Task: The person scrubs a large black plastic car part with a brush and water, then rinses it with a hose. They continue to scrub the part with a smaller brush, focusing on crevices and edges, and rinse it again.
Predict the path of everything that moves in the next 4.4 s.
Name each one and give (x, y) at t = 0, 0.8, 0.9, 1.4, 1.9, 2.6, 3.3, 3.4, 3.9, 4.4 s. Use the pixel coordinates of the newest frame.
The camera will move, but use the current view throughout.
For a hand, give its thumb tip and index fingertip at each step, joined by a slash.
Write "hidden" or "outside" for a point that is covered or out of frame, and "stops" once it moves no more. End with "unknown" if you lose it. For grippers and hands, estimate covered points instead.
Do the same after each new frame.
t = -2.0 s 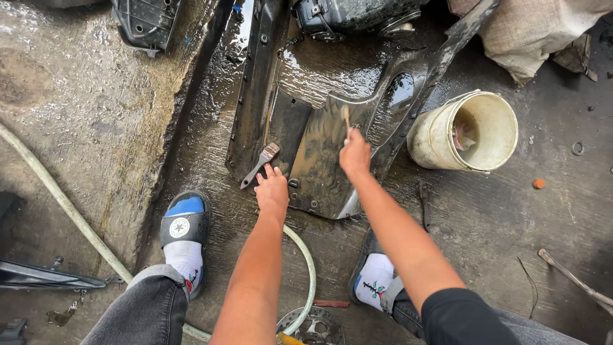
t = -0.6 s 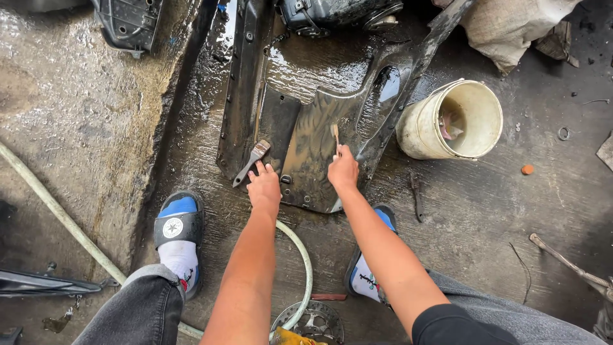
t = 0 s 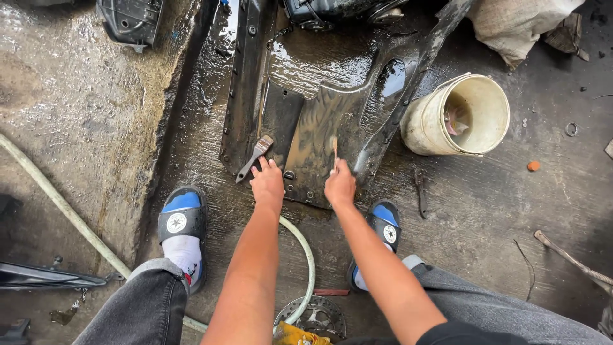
orange toothbrush: (335, 155) (335, 168) (331, 175) (332, 177) (336, 180) (351, 147) (362, 122) (365, 109) (355, 131) (346, 134)
right hand: (335, 174)/(332, 165) (329, 188)/(330, 175) (329, 191)/(330, 180) (329, 194)/(331, 182) (331, 197)/(335, 186) (345, 159)/(348, 149) (356, 135)/(360, 125) (360, 121)/(364, 110) (350, 146)/(352, 135) (341, 151)/(343, 140)

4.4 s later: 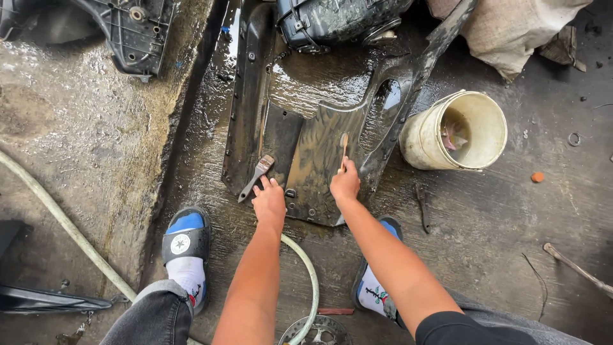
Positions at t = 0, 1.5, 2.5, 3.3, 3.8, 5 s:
orange toothbrush: (344, 153) (353, 150) (389, 152) (375, 124) (371, 127) (371, 108)
right hand: (340, 170)/(341, 159) (355, 170)/(354, 157) (405, 152)/(393, 156) (378, 139)/(378, 129) (370, 144)/(375, 131) (374, 120)/(372, 114)

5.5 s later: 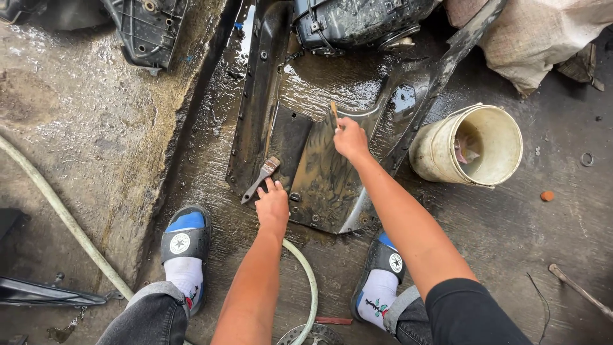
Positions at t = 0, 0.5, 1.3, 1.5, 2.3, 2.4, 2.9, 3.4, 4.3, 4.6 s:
orange toothbrush: (337, 121) (339, 125) (347, 134) (351, 135) (370, 147) (372, 144) (369, 149) (374, 178) (362, 164) (381, 124)
right hand: (337, 132)/(335, 124) (339, 140)/(336, 133) (346, 149)/(343, 144) (348, 150)/(347, 141) (364, 159)/(367, 151) (365, 156)/(369, 148) (364, 159)/(368, 153) (371, 187)/(376, 181) (361, 171)/(363, 167) (380, 133)/(381, 129)

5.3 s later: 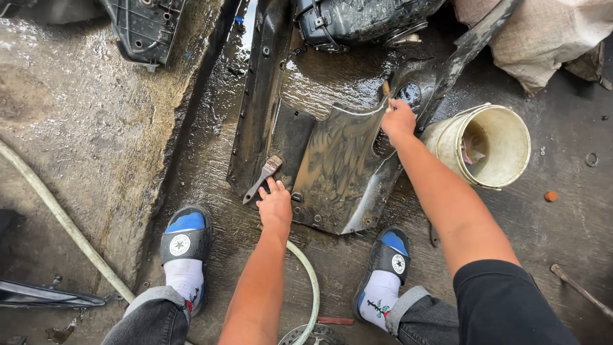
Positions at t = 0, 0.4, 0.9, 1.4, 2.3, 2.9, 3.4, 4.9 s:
large black plastic panel: (326, 163) (326, 163) (326, 163) (326, 163) (309, 156) (307, 163) stops
orange toothbrush: (389, 99) (373, 126) (337, 177) (432, 144) (308, 133) (288, 184) (292, 172) (299, 194)
left hand: (279, 205)/(277, 183) (280, 201)/(279, 183) (286, 209)/(275, 179) (244, 132)/(244, 135) (220, 172)/(206, 159) (219, 182)/(205, 166) stops
right hand: (387, 110)/(386, 104) (367, 140)/(367, 132) (340, 185)/(337, 174) (467, 147)/(459, 140) (319, 129)/(324, 128) (299, 174)/(302, 173) (305, 164)/(306, 162) (308, 185)/(310, 183)

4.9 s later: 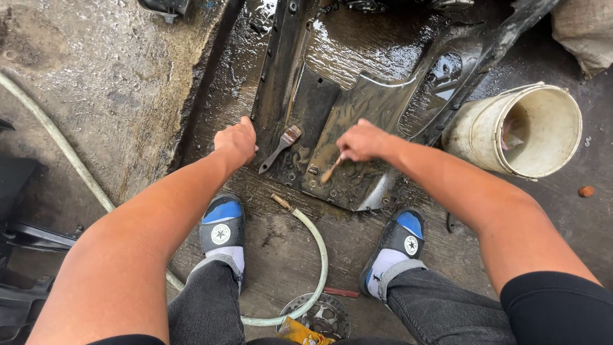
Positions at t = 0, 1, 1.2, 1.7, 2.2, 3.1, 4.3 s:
large black plastic panel: (346, 134) (343, 137) (332, 131) (289, 117) (293, 121) (293, 121) (248, 106)
orange toothbrush: (334, 166) (368, 118) (374, 114) (379, 143) (394, 163) (400, 165) (400, 165)
dark-handled paintbrush: (282, 147) (282, 147) (282, 147) (282, 147) (222, 121) (381, 130) (384, 121)
left hand: (255, 150)/(241, 132) (253, 135)/(244, 128) (240, 125)/(233, 118) (181, 103)/(171, 94) (222, 143)/(214, 127) (243, 94)/(212, 47) (153, 45)/(151, 16)
right hand: (344, 158)/(346, 155) (379, 116)/(381, 114) (392, 118)/(392, 113) (397, 154)/(394, 147) (405, 168)/(404, 162) (371, 132)/(372, 122) (377, 128)/(377, 111)

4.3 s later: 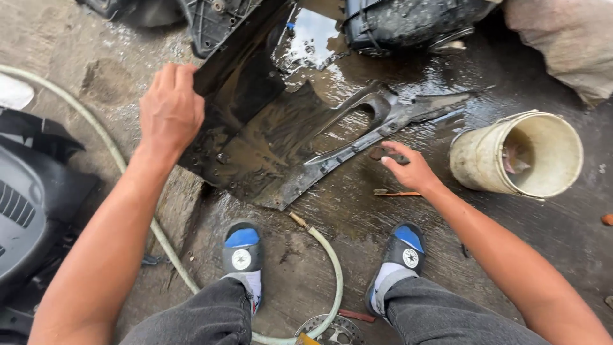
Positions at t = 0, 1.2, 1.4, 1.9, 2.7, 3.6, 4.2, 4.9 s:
large black plastic panel: (263, 139) (266, 152) stops
dark-handled paintbrush: (391, 155) (383, 126) (382, 125) (360, 143) (379, 126) (348, 138) (380, 113) (395, 105)
left hand: (192, 92)/(193, 71) (198, 122)/(195, 97) (188, 123)/(196, 100) (186, 121)/(192, 99) (184, 122)/(190, 99) (183, 124)/(190, 99) (184, 121)/(191, 99) (178, 123)/(187, 96)
right hand: (382, 161)/(383, 146) (378, 131)/(377, 124) (379, 132)/(378, 123) (361, 152)/(357, 144) (379, 132)/(377, 125) (348, 147)/(346, 136) (379, 118)/(376, 121) (393, 110)/(389, 112)

